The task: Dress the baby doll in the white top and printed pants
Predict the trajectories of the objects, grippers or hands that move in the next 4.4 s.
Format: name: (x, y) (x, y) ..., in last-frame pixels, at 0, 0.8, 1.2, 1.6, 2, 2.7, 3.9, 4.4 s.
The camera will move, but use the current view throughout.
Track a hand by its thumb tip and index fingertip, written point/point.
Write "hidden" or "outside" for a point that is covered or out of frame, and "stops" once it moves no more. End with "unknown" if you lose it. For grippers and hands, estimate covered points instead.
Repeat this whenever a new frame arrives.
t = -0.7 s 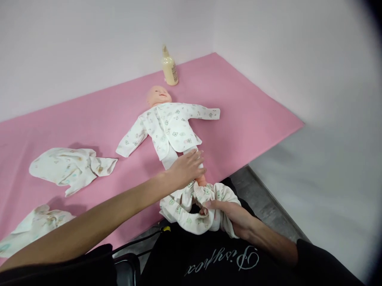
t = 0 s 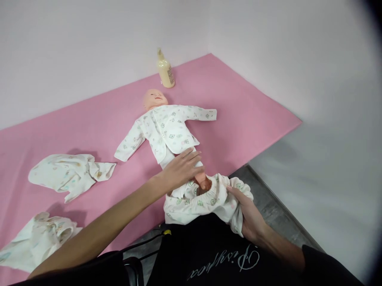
white printed baby pants: (206, 202) (203, 191) (207, 189) (201, 188) (199, 185) (203, 183) (194, 180) (193, 180)
left hand: (193, 170)/(202, 168) (193, 176)/(200, 165) (208, 188)/(207, 173) (197, 180)/(201, 167) (190, 169)/(193, 160) (210, 190)/(198, 158) (190, 170)/(193, 154) (186, 170)/(189, 157)
right hand: (223, 184)/(217, 183) (221, 166)/(208, 183) (219, 168)/(207, 182) (218, 171)/(206, 172) (216, 178)/(205, 174) (220, 170)/(201, 168) (210, 199)/(202, 201) (206, 189)/(206, 191)

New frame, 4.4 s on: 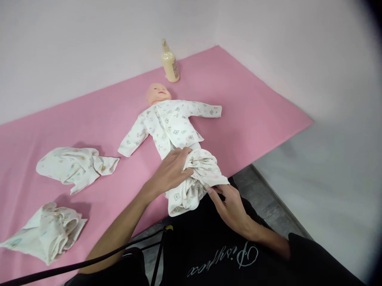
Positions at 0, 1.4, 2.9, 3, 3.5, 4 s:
white printed baby pants: (196, 179) (202, 178) (193, 182) (193, 182) (194, 185) (187, 168)
left hand: (189, 169)/(192, 155) (210, 195)/(210, 164) (192, 175)/(191, 160) (183, 178)/(182, 167) (177, 190)/(175, 193) (151, 154)/(151, 153)
right hand: (209, 189)/(208, 191) (209, 184)/(211, 189) (217, 154)/(215, 156) (213, 153)/(207, 152) (211, 165)/(209, 163) (200, 142)/(201, 143)

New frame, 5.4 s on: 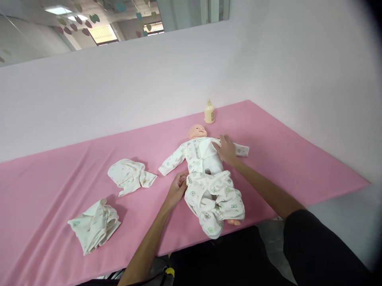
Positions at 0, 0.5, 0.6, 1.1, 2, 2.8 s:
left hand: (190, 179)/(189, 173) (183, 156)/(184, 159) (181, 152)/(183, 155) (180, 164)/(180, 170) (191, 182)/(190, 190) (192, 179)/(191, 184)
right hand: (214, 142)/(216, 140) (215, 145)/(212, 144) (218, 140)/(215, 141) (222, 149)/(220, 150) (223, 185)/(225, 180) (216, 157)/(221, 156)

